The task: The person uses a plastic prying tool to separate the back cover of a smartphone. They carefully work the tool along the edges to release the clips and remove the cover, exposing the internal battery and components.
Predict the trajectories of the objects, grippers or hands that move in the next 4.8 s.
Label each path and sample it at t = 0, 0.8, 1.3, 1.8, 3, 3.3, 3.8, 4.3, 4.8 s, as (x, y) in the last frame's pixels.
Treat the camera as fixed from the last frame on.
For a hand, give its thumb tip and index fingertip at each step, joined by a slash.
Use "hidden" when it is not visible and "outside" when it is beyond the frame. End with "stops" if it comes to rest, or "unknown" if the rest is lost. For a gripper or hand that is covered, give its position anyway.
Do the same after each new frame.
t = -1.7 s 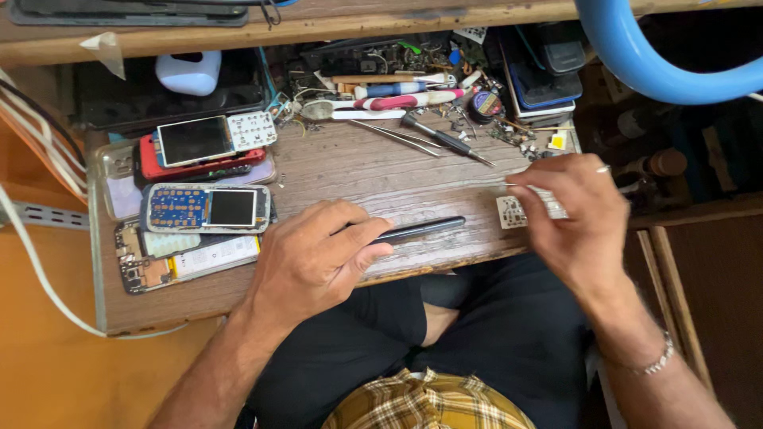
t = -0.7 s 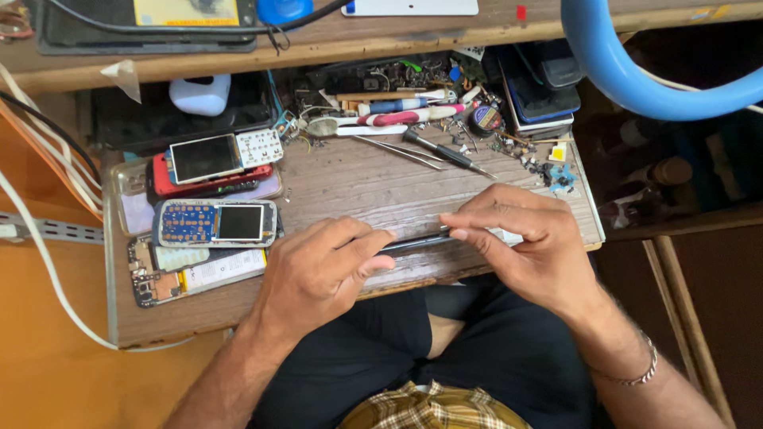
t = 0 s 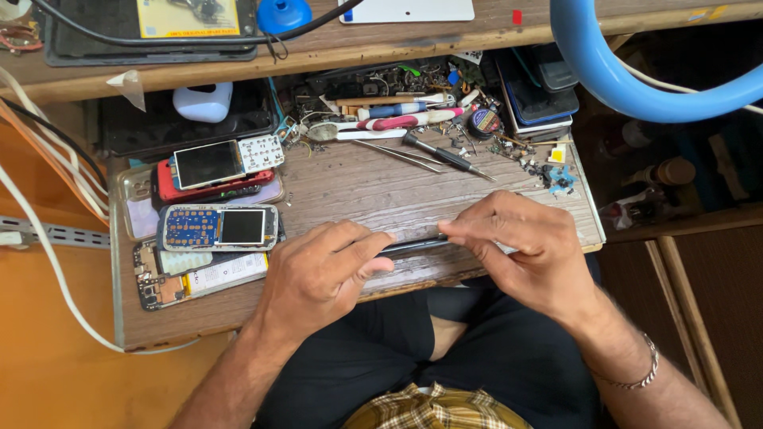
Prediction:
black smartphone: (387, 248) (388, 248) (388, 250) (388, 249) (390, 252) (390, 246) (391, 245) (400, 205) (356, 192)
thin flat prying blade: (445, 235) (440, 236) (437, 237) (439, 234) (449, 230) (479, 180) (494, 187) (508, 195) (524, 202)
left hand: (390, 266)/(387, 239) (390, 265)/(387, 237) (389, 266)/(386, 241) (389, 266)/(386, 241) (389, 263)/(386, 242) (391, 262)/(385, 236) (387, 257)/(388, 232) (358, 248)/(278, 187) (374, 191)/(389, 182)
right hand: (466, 240)/(443, 222) (474, 252)/(437, 233) (453, 245)/(432, 232) (449, 238)/(435, 227) (442, 232)/(430, 232) (484, 189)/(482, 176) (457, 259)/(447, 224) (454, 206)/(452, 195) (421, 206)/(408, 215)

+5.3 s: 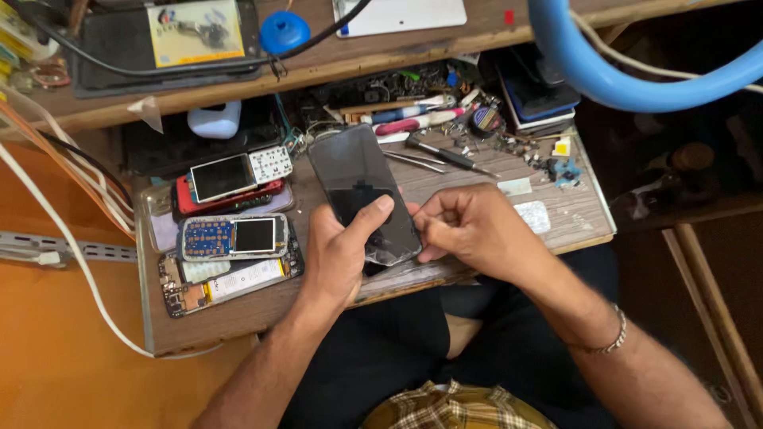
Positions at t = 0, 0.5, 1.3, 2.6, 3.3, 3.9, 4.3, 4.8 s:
small dark SIM tray: hidden (412, 232) (457, 199) hidden hidden hidden hidden hidden
tiny white SIM card: hidden hidden (417, 206) (417, 206) (476, 158) (527, 117) (519, 123) (519, 123)
left hand: (386, 202)/(400, 204) (381, 213)/(394, 207) (378, 209)/(391, 203) (382, 208)/(393, 200) (379, 209)/(392, 201) (381, 208)/(394, 204) (375, 208)/(389, 198) (372, 215)/(367, 195)
right hand: (420, 220)/(423, 236) (421, 241)/(415, 238) (474, 198)/(467, 194) (548, 112)/(560, 111) (426, 213)/(427, 205) (540, 112)/(546, 113) (503, 149)/(506, 147) (502, 203)/(510, 196)

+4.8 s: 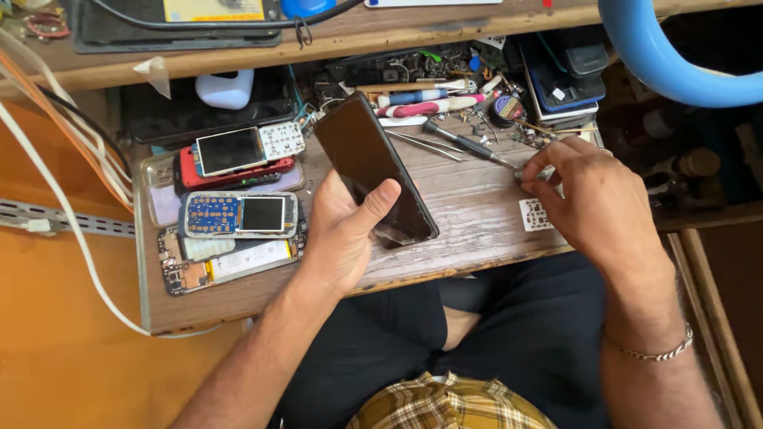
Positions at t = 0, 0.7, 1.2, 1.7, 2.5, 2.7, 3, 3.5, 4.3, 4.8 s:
black smartphone: (376, 170) (362, 179) (365, 183) (362, 184) (358, 181) (358, 179) (360, 180) (353, 179) (351, 177) (372, 179)
thin flat prying blade: (539, 174) (526, 179) (424, 207) (420, 211) (423, 213) (423, 214) (422, 214) (418, 213) (416, 212) hidden
left hand: (391, 187)/(384, 166) (376, 185)/(377, 175) (387, 194)/(388, 185) (389, 196)/(389, 186) (379, 190)/(381, 179) (380, 190)/(380, 179) (379, 191)/(381, 181) (380, 191)/(382, 182) (383, 188)/(379, 165) (385, 194)/(378, 159)
right hand: (526, 182)/(534, 175) (528, 184)/(532, 174) (430, 221)/(437, 193) (427, 220)/(431, 200) (431, 223)/(434, 204) (430, 223)/(432, 204) (430, 225)/(432, 205) (422, 221)/(426, 202) (422, 222)/(427, 202) (463, 204)/(448, 194)

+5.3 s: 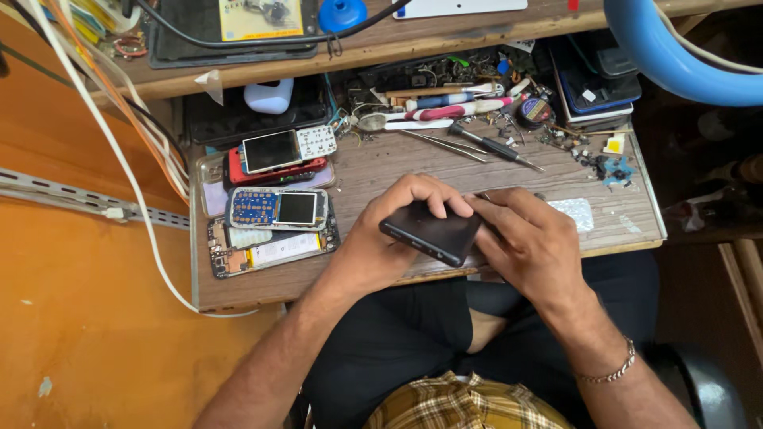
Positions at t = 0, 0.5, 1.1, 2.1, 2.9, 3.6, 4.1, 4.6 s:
black smartphone: (432, 229) (438, 211) (420, 222) (418, 223) (417, 219) (416, 216) (416, 210) (416, 208)
thin flat prying blade: hidden hidden (491, 214) (468, 223) (459, 219) (465, 204) stops
left hand: (452, 239)/(437, 215) (458, 227)/(417, 173) (456, 223)/(407, 192) (456, 224)/(407, 192) (451, 213)/(403, 193) (451, 212)/(401, 189) (453, 214)/(407, 181) (450, 209)/(403, 181)
right hand: (475, 225)/(471, 196) (464, 227)/(470, 208) (508, 223)/(528, 206) (477, 224)/(489, 214) (449, 230)/(469, 230) (466, 206)/(480, 207) (469, 215)/(486, 206) (464, 206)/(491, 220)

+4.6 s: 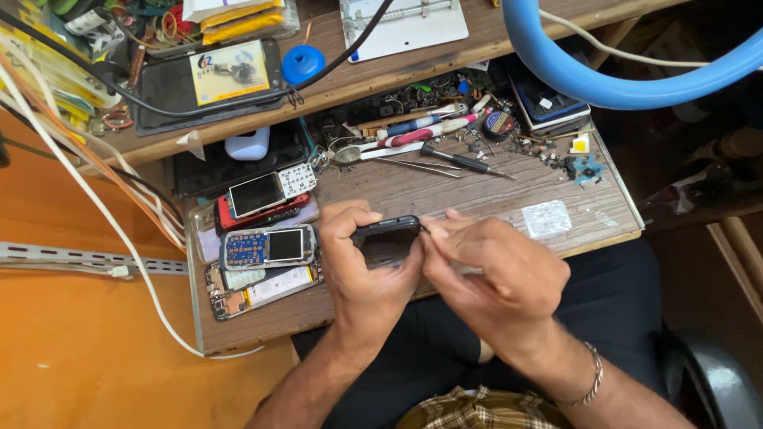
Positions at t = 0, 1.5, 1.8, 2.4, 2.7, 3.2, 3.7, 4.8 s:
black smartphone: (386, 238) (388, 229) (389, 231) (378, 230) (378, 226) (373, 226) (370, 226) (368, 231)
thin flat prying blade: (426, 229) (425, 216) (428, 218) (424, 218) (418, 224) (400, 222) (398, 222) (403, 231)
left hand: (421, 234)/(368, 216) (422, 225)/(370, 204) (427, 228)/(370, 205) (422, 232)/(358, 201) (374, 215)/(346, 190) (367, 218)/(341, 194) (367, 217)/(339, 194) (393, 218)/(343, 203)
right hand: (424, 232)/(448, 243) (425, 224)/(448, 229) (433, 223)/(450, 226) (435, 224)/(447, 221) (425, 234)/(435, 227) (405, 228)/(413, 216) (401, 230)/(410, 222) (410, 246)/(416, 236)

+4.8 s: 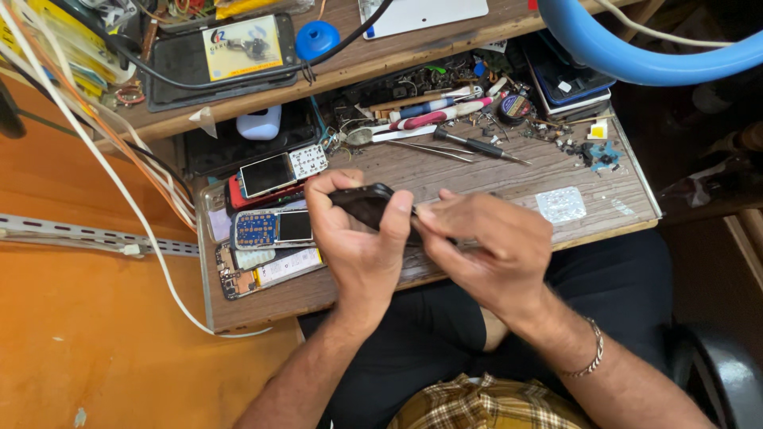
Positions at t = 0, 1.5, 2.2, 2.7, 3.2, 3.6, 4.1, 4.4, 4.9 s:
thin flat prying blade: (415, 211) (413, 208) (439, 210) (439, 224) (445, 231) (445, 233) (446, 231) (447, 230) (439, 230)
left hand: (405, 198)/(354, 182) (381, 180)/(336, 172) (371, 179)/(328, 171) (362, 176)/(324, 172) (355, 177)/(319, 172) (358, 177)/(321, 170) (358, 175)/(323, 168) (360, 174)/(324, 166) (368, 174)/(329, 165)
right hand: (421, 226)/(428, 216) (411, 225)/(424, 222) (447, 213)/(458, 213) (444, 229)/(455, 226) (450, 238)/(459, 233) (449, 237)/(460, 236) (450, 235)/(463, 236) (448, 234)/(464, 238) (437, 239)/(454, 242)

